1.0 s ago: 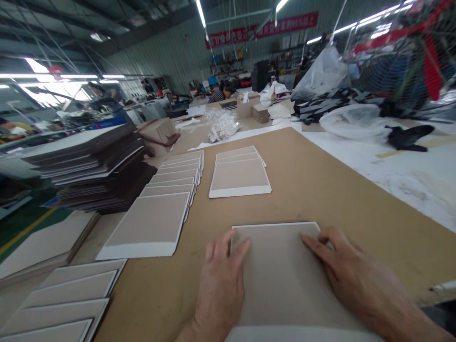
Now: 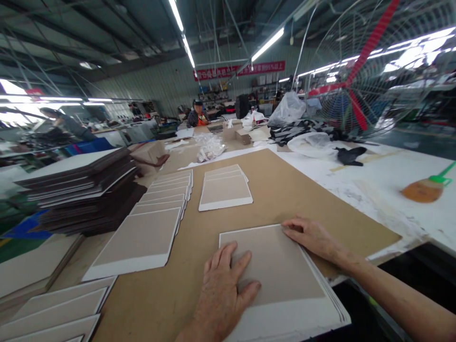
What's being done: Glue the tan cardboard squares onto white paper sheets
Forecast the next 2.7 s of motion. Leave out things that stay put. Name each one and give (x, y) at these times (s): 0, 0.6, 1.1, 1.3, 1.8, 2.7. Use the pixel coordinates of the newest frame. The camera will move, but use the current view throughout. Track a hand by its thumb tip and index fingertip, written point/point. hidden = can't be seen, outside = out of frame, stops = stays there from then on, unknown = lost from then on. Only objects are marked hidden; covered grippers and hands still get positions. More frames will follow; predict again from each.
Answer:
tan cardboard square on white sheet: (267, 273) (268, 266) (271, 263) (271, 263) (245, 211) (225, 198)
stack of white paper sheets: hidden hidden hidden hidden (260, 273) (265, 262)
left hand: (250, 284)/(250, 256) (252, 288)/(250, 257) (249, 286)/(249, 258) (246, 283)/(248, 255) (211, 261)/(206, 239) (236, 271)/(228, 245)
right hand: (287, 230)/(283, 229) (288, 228)/(285, 228) (286, 223)/(283, 223) (286, 220)/(283, 215) (263, 185)/(264, 180) (247, 187)/(250, 185)

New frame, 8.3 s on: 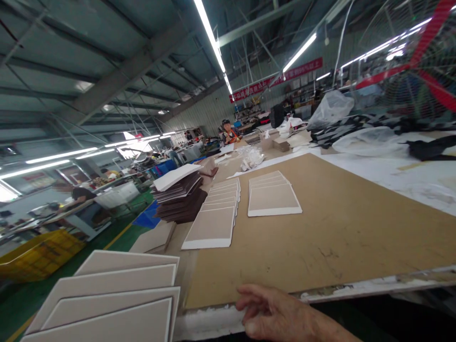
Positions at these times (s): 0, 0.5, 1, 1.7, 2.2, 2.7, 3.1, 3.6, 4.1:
fanned bunch of cardboard-on-paper sheets: hidden outside (263, 248) (275, 214) (269, 208) (275, 212) (276, 215) (274, 213) (272, 213)
right hand: (250, 336)/(237, 293) (255, 305)/(244, 303) (294, 211)/(284, 213) unknown

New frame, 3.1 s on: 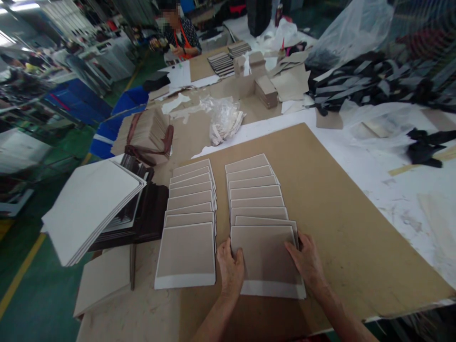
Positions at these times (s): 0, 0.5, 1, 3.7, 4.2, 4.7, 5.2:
fanned bunch of cardboard-on-paper sheets: (265, 249) (264, 252) (262, 251) (261, 259) stops
glue bottle with green nozzle: hidden hidden hidden outside (418, 245) (361, 254) (317, 281)

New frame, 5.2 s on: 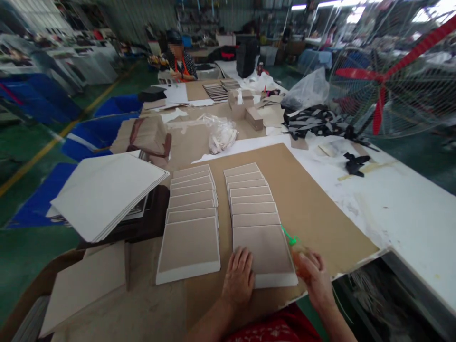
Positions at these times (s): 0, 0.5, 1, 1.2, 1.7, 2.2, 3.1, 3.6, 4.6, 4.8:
glue bottle with green nozzle: (301, 260) (297, 253) (295, 250) (285, 250) (259, 251) (266, 251) (294, 242) (276, 237) (287, 224) (277, 224)
right hand: (302, 254)/(308, 251) (292, 252)/(299, 247) (290, 252)/(295, 244) (283, 252)/(285, 244) (254, 254)/(256, 245) (263, 252)/(265, 243) (288, 241)/(295, 237) (272, 236)/(277, 231) (284, 220)/(289, 219) (273, 220)/(278, 218)

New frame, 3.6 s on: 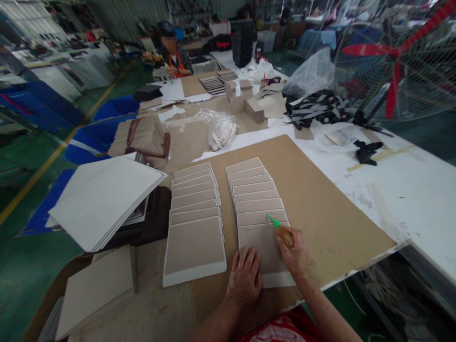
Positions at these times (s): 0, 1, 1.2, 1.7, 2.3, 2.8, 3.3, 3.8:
glue bottle with green nozzle: (284, 235) (295, 220) (284, 220) (252, 223) (288, 208) (257, 211) (282, 199) (266, 198)
right hand: (280, 236)/(285, 230) (292, 218)/(297, 216) (280, 219)/(285, 216) (248, 223)/(252, 218) (283, 206)/(289, 204) (253, 210)/(257, 206) (279, 197)/(282, 195) (262, 197)/(267, 196)

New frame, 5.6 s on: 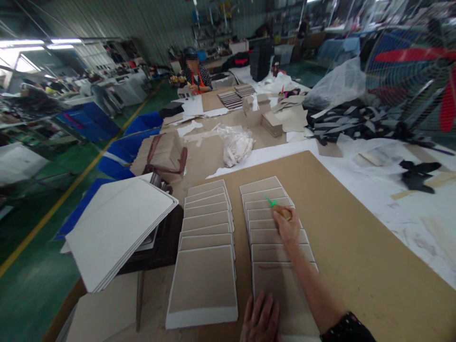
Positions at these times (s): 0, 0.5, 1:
glue bottle with green nozzle: (282, 212) (289, 204) (260, 207)
left hand: (273, 327)/(278, 306) (274, 322)/(278, 308) (275, 318)/(278, 308)
right hand: (278, 209)/(282, 208) (285, 201)/(290, 200) (256, 206)/(261, 204)

